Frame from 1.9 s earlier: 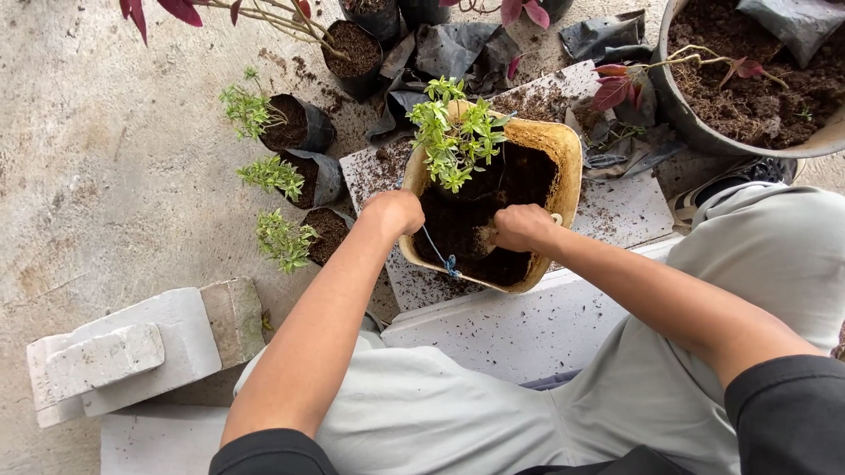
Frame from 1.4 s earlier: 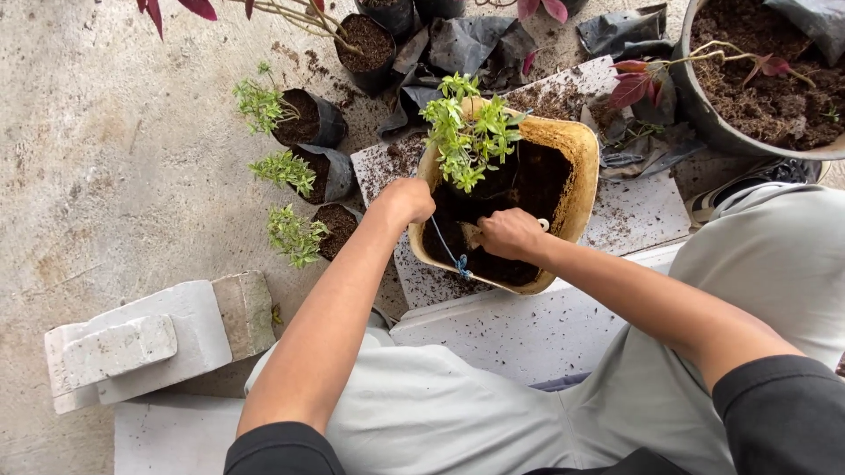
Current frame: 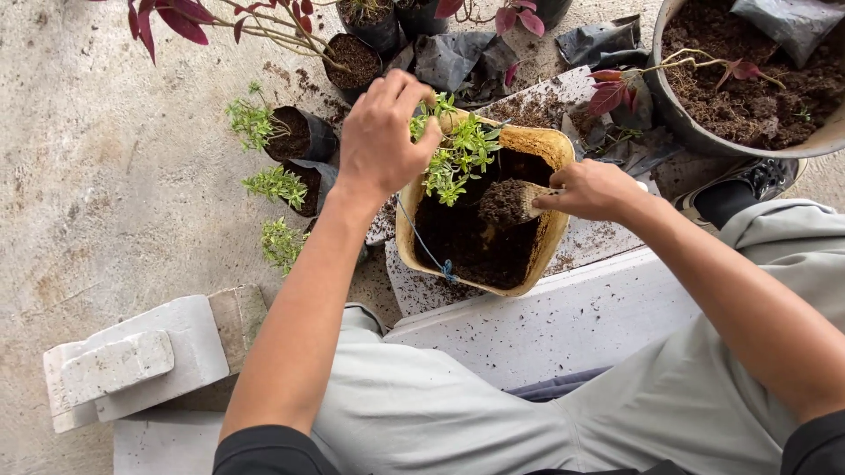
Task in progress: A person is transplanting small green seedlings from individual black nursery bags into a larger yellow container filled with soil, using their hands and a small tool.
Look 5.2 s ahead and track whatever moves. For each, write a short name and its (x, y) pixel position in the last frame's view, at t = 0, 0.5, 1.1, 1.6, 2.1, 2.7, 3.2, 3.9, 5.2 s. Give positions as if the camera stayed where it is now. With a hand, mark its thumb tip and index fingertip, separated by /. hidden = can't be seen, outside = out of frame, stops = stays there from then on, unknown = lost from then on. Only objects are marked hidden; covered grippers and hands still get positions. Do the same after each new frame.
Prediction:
small cream plastic scoop: (531, 199) (562, 169) (548, 143) (514, 150) (535, 139) (567, 170) (497, 207) (484, 206) (474, 192)
green seedling in black nursery bag: (457, 153) (461, 170) (490, 194) (494, 194) (496, 188) (469, 156) (471, 168) (483, 133) (486, 134)
left hand: (429, 114)/(429, 104) (463, 202)/(461, 165) (513, 245)/(523, 209) (513, 244)/(526, 211) (500, 217)/(522, 188) (445, 128)/(454, 111) (467, 125)/(474, 95) (477, 143)/(455, 144) (477, 142)/(461, 145)
right hand: (535, 204)/(564, 202) (566, 172)/(596, 185) (545, 151)/(577, 158) (532, 167)/(532, 156) (553, 141)/(548, 141) (589, 175)/(597, 185) (501, 217)/(522, 209) (489, 213)/(507, 215) (484, 195)/(499, 203)

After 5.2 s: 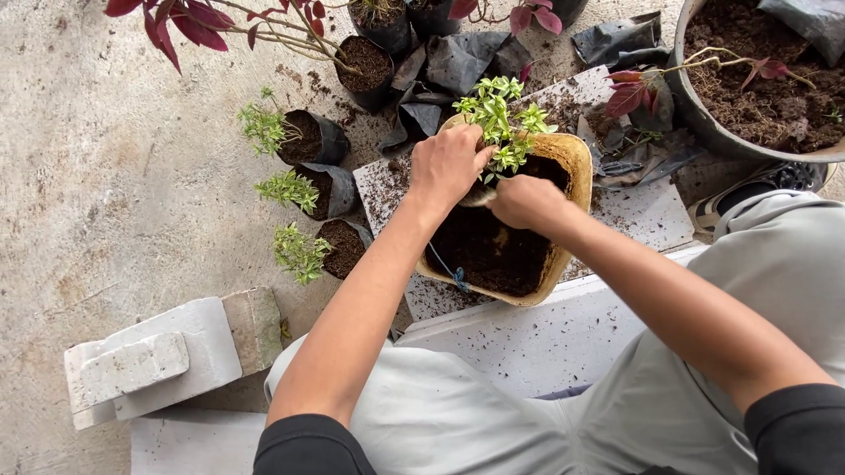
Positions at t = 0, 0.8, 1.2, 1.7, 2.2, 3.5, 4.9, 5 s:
small cream plastic scoop: (486, 197) (512, 184) (520, 175) (507, 192) (494, 199) (523, 135) (506, 165) (500, 163)
green seedling in black nursery bag: (499, 137) (496, 135) (492, 138) (490, 136) (491, 137) (500, 187) (496, 212) (498, 212)
left hand: (489, 147)/(473, 150) (481, 146)/(465, 149) (478, 144)/(462, 150) (477, 142)/(460, 149) (477, 142)/(461, 150) (483, 201)/(450, 134) (515, 245)/(497, 215) (516, 245)/(498, 213)
right hand: (497, 199)/(511, 207) (532, 190)/(547, 195) (532, 173)/(544, 184) (531, 196)/(541, 206) (510, 206)/(522, 216) (540, 140)/(533, 127) (524, 173)/(536, 171) (519, 169)/(533, 170)

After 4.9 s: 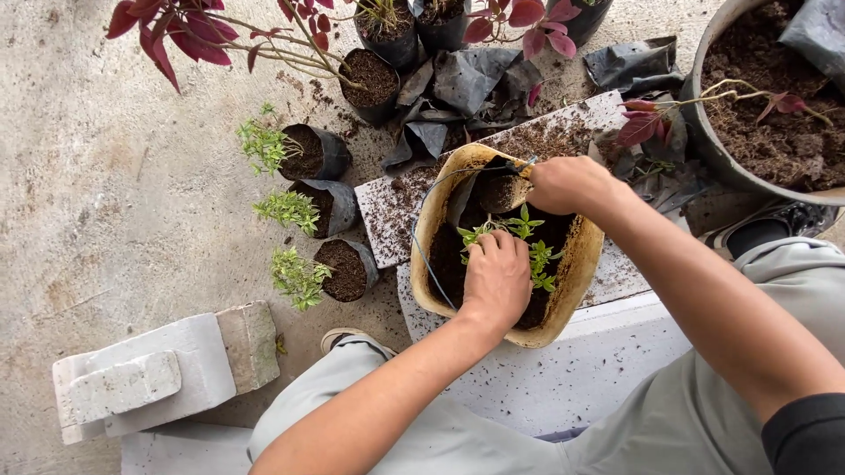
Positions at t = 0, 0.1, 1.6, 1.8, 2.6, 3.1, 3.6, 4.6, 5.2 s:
small cream plastic scoop: (518, 186) (511, 184) (520, 192) (510, 194) (529, 180) (580, 208) (508, 222) (511, 221) (520, 204)
green seedling in black nursery bag: (504, 237) (506, 238) (488, 238) (502, 238) (495, 232) (490, 189) (507, 172) (505, 152) (503, 152)
left hand: (523, 274)/(505, 241) (524, 273)/(506, 240) (488, 281)/(488, 259) (514, 289)/(514, 257) (449, 262)/(513, 219) (496, 185)/(506, 165) (510, 172)/(528, 144) (503, 180)/(514, 154) (499, 179)/(509, 157)
right hand: (536, 197)/(549, 193) (531, 193)/(546, 192) (537, 189)/(554, 193) (528, 194)/(541, 201) (549, 182)/(565, 193) (609, 208)/(610, 212) (533, 228)/(536, 221) (523, 229)/(541, 234) (540, 215)/(548, 222)

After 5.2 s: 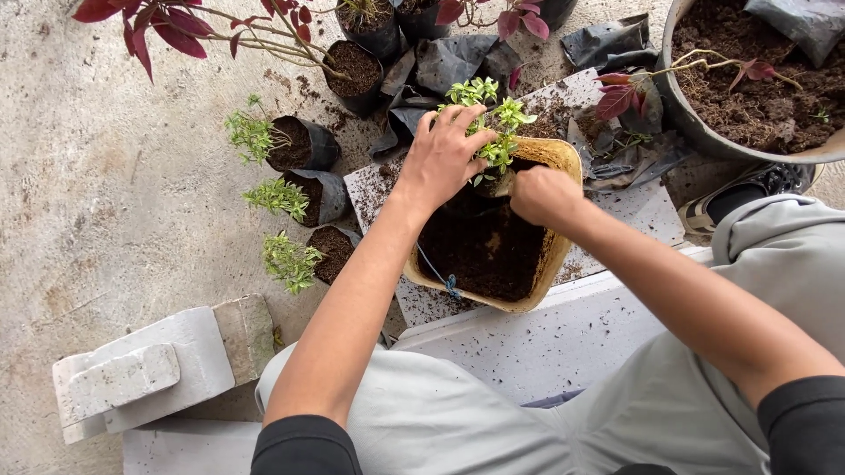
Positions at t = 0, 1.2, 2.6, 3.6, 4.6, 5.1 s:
small cream plastic scoop: (504, 186) (509, 172) (529, 190) (506, 257) (489, 224) (474, 238)
yellow plastic container: (492, 220) (492, 220) (492, 220) (500, 204) (493, 198) (498, 196)
green seedling in black nursery bag: (486, 139) (490, 141) (493, 149) (488, 159) stops
left hand: (482, 159)/(490, 136) (482, 162)/(489, 137) (479, 177)/(485, 155) (413, 223)/(389, 195) (409, 233)/(391, 209) (411, 234)/(395, 209)
right hand: (524, 194)/(532, 202) (521, 177)/(524, 180) (549, 196)/(558, 207) (516, 262)/(530, 258) (498, 230)/(508, 236) (473, 244)/(484, 235)

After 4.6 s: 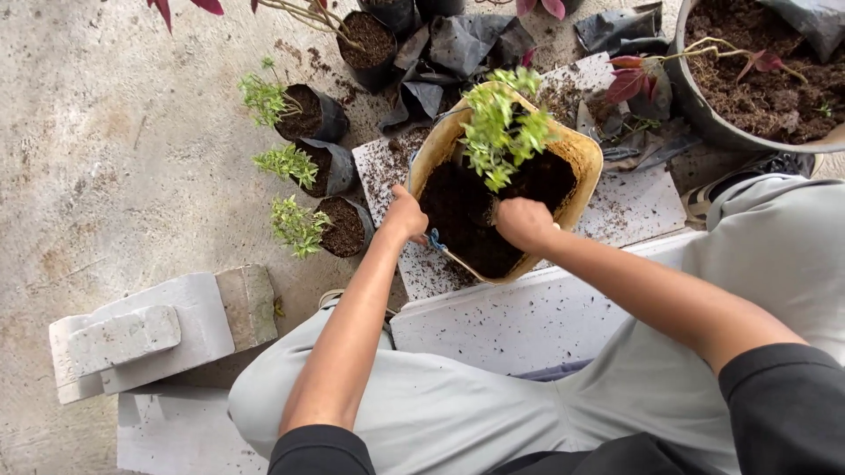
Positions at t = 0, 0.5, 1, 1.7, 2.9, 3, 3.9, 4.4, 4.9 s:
small cream plastic scoop: (495, 214) (481, 226) (533, 202) (572, 190) (523, 184) (525, 183) (541, 169) (530, 166) (521, 161)
green seedling in black nursery bag: (504, 135) (504, 135) (504, 135) (523, 108) (517, 103) stops
left hand: (416, 218)/(399, 194) (418, 219)/(402, 194) (419, 183)/(419, 158) (481, 159)/(509, 148) (469, 142)/(508, 134) (470, 143)/(508, 134) (472, 144)/(512, 133) (470, 146)/(512, 134) (477, 147)/(511, 139)
right hand: (504, 220)/(514, 227) (479, 232)/(490, 223) (542, 202)/(566, 207) (577, 197)/(600, 188) (534, 183)/(523, 199) (536, 180)/(524, 199) (578, 182)/(567, 170) (581, 187)/(548, 161) (558, 172)/(533, 156)

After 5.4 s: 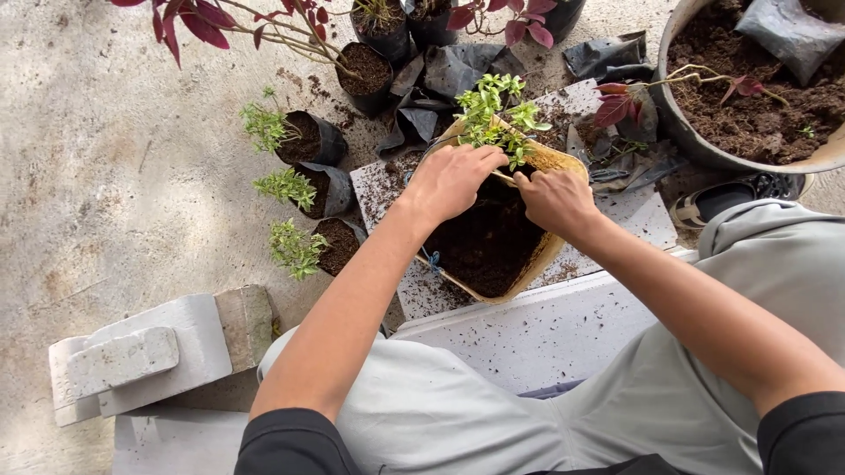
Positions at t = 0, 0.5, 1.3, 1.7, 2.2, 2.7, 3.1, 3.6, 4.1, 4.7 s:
small cream plastic scoop: (507, 178) (508, 187) (547, 187) (545, 212) (540, 215) (535, 219) (531, 221) (499, 213) (489, 222) (487, 221)
green seedling in black nursery bag: (498, 129) (500, 132) (503, 132) (500, 146) stops
left hand: (465, 168)/(499, 159) (465, 171)/(500, 163) (466, 178)/(497, 169) (459, 200)/(465, 198) (427, 209)/(386, 191) (427, 243)/(396, 221) (424, 239)/(395, 219) (426, 241)/(399, 223) (428, 246)/(400, 227) (433, 244)/(406, 224)
right hand: (536, 186)/(524, 179) (525, 191)/(530, 194) (574, 193)/(586, 204) (570, 220)/(579, 226) (541, 218)/(550, 221) (542, 213)/(550, 218) (544, 218)/(551, 220) (521, 218)/(528, 228) (501, 232)/(514, 238) (493, 228)/(515, 225)

